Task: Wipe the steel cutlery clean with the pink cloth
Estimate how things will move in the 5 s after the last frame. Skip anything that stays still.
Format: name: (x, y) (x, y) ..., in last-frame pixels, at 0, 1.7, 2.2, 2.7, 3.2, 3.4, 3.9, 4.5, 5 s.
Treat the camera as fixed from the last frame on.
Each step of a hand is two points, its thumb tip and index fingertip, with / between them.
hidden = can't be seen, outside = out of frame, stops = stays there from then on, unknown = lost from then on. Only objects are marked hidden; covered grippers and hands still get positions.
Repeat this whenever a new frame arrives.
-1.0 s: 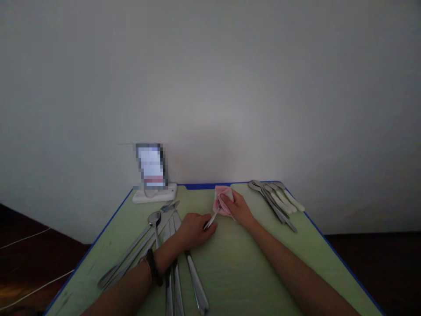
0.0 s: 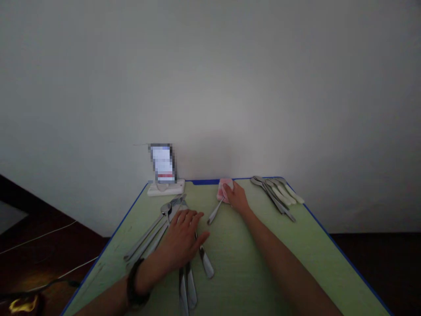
pink cloth: (225, 190) (231, 186) (233, 184) (232, 184) (230, 184) (228, 186) (230, 183) (225, 185) (226, 184)
steel spoon: (216, 209) (221, 200) (224, 192) (222, 194) (218, 186) (216, 187) (221, 189) (217, 191) (215, 186)
bunch of steel table knives: (188, 259) (184, 232) stops
left hand: (208, 231)/(206, 215) (205, 204)/(204, 193) (223, 196)/(222, 199) (221, 199)/(218, 208) (215, 185)/(213, 190) (214, 185)/(212, 189) (218, 192)/(216, 200) (215, 193)/(213, 200) (214, 184)/(213, 189)
right hand: (225, 183)/(224, 185) (231, 178)/(228, 178) (235, 176)/(232, 178) unknown

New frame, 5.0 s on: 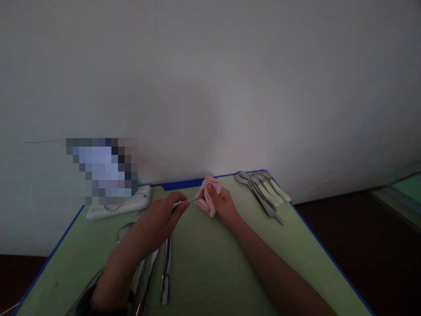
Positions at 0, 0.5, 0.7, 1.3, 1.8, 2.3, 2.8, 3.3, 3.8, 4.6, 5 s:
pink cloth: (208, 195) (209, 193) (208, 193) (210, 192) (211, 192) (208, 194) (204, 203) (205, 227) (218, 248) (225, 246) (211, 233)
steel spoon: (193, 200) (195, 201) (193, 204) (202, 213) (205, 207) (202, 207) (207, 216) (188, 213) (196, 231) (183, 231) (180, 225)
left hand: (191, 202)/(191, 205) (186, 209)/(185, 216) (173, 217)/(177, 225) (192, 233)/(193, 236) (194, 223)/(195, 226) (190, 222)/(193, 225) (180, 202)/(179, 209) (173, 214)/(164, 229) (184, 246)/(177, 253) (136, 232)/(136, 249) (170, 251)/(181, 237)
right hand: (209, 184)/(204, 194) (210, 183)/(205, 191) (209, 186)/(206, 189) (213, 181)/(205, 188) (219, 177)/(209, 183) (209, 185)/(204, 194) (199, 192)/(200, 203) (190, 231)/(192, 232) (200, 247)/(203, 249) (212, 247)/(198, 243) (197, 237)/(196, 239)

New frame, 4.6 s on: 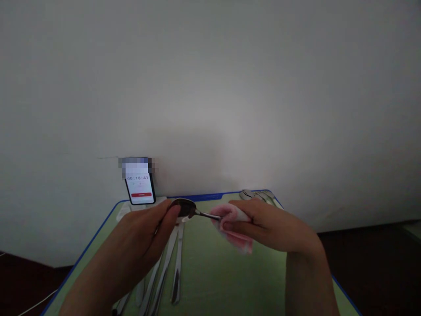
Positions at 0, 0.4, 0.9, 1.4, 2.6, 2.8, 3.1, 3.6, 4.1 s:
pink cloth: (233, 226) (224, 216) (210, 217) (220, 228) (229, 228) (224, 227) (225, 219) (222, 218) (220, 226)
steel spoon: (205, 215) (205, 210) (192, 206) (194, 236) (202, 229) (197, 224) (205, 215) (203, 217) (193, 221)
left hand: (179, 210)/(174, 227) (201, 219)/(203, 222) (199, 211)/(197, 233) (207, 231)/(203, 235) (218, 221)/(208, 231) (213, 219)/(201, 230) (202, 206)/(190, 227) (202, 207)/(189, 232) (207, 213)/(192, 233)
right hand: (225, 223)/(214, 226) (215, 216)/(213, 222) (210, 224)/(211, 225) (214, 231)/(219, 237) (217, 232)/(214, 231) (213, 231)/(211, 229) (216, 223)/(215, 224) (211, 223)/(210, 222) (212, 228)/(214, 230)

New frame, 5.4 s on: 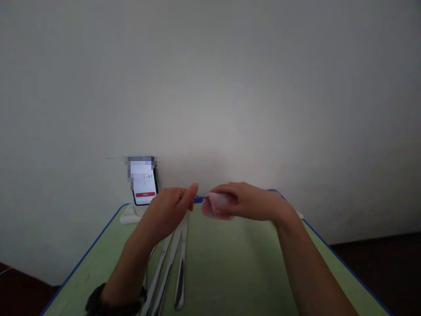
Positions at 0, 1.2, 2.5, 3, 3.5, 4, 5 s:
pink cloth: (218, 205) (213, 192) (222, 198) (218, 211) (221, 215) (228, 212) (224, 212)
steel spoon: (201, 197) (199, 194) (202, 196) (192, 202) (191, 201) (196, 196) (195, 198)
left hand: (199, 184)/(190, 212) (201, 185)/(196, 207) (202, 187)/(195, 206) (206, 192)/(203, 206) (206, 193)/(202, 207) (186, 188)/(181, 204) (185, 187)/(181, 203)
right hand: (219, 214)/(208, 201) (214, 199)/(209, 198) (215, 195)/(210, 188) (206, 196)/(209, 200) (209, 199)/(209, 206) (215, 199)/(216, 209) (211, 202)/(214, 208)

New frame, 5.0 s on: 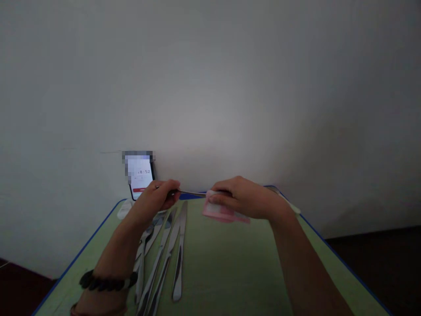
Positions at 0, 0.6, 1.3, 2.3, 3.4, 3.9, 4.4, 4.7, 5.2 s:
pink cloth: (221, 207) (221, 198) (225, 208) (221, 175) (213, 174) stops
steel spoon: (191, 193) (188, 186) (187, 191) (179, 179) (200, 214) (207, 188) stops
left hand: (182, 182)/(178, 198) (172, 174)/(173, 186) (173, 177)/(172, 188) (188, 176)/(189, 190) (211, 190)/(204, 209) stops
right hand: (208, 197)/(211, 203) (212, 188)/(215, 195) (212, 198)/(219, 206) (222, 159)/(216, 166) (213, 165)/(211, 167) (216, 167)/(216, 160) (220, 156)/(214, 162) (215, 160)/(211, 163) (213, 163)/(210, 165)

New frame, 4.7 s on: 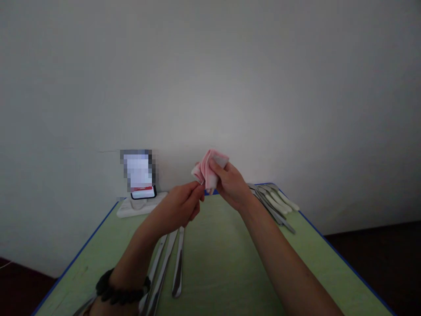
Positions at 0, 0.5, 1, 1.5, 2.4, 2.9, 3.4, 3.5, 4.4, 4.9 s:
pink cloth: (209, 169) (210, 169) (210, 169) (208, 170) (209, 170) (208, 171) (208, 171) (209, 171) (220, 169) (211, 164)
left hand: (206, 187)/(202, 202) (206, 187)/(202, 203) (209, 184)/(202, 203) (207, 185)/(198, 204) (205, 184)/(196, 202) (203, 185)/(196, 200) (202, 185)/(196, 201) (203, 185)/(197, 201) (197, 186)/(190, 203) (204, 179)/(201, 196)
right hand: (210, 157)/(206, 160) (208, 160)/(206, 162) (207, 161)/(205, 160) (204, 162)/(202, 163) (205, 163)/(201, 168) (202, 172)/(198, 172) (202, 172)/(199, 171) (203, 172)/(200, 172) (213, 170)/(213, 169) (209, 159)/(206, 162)

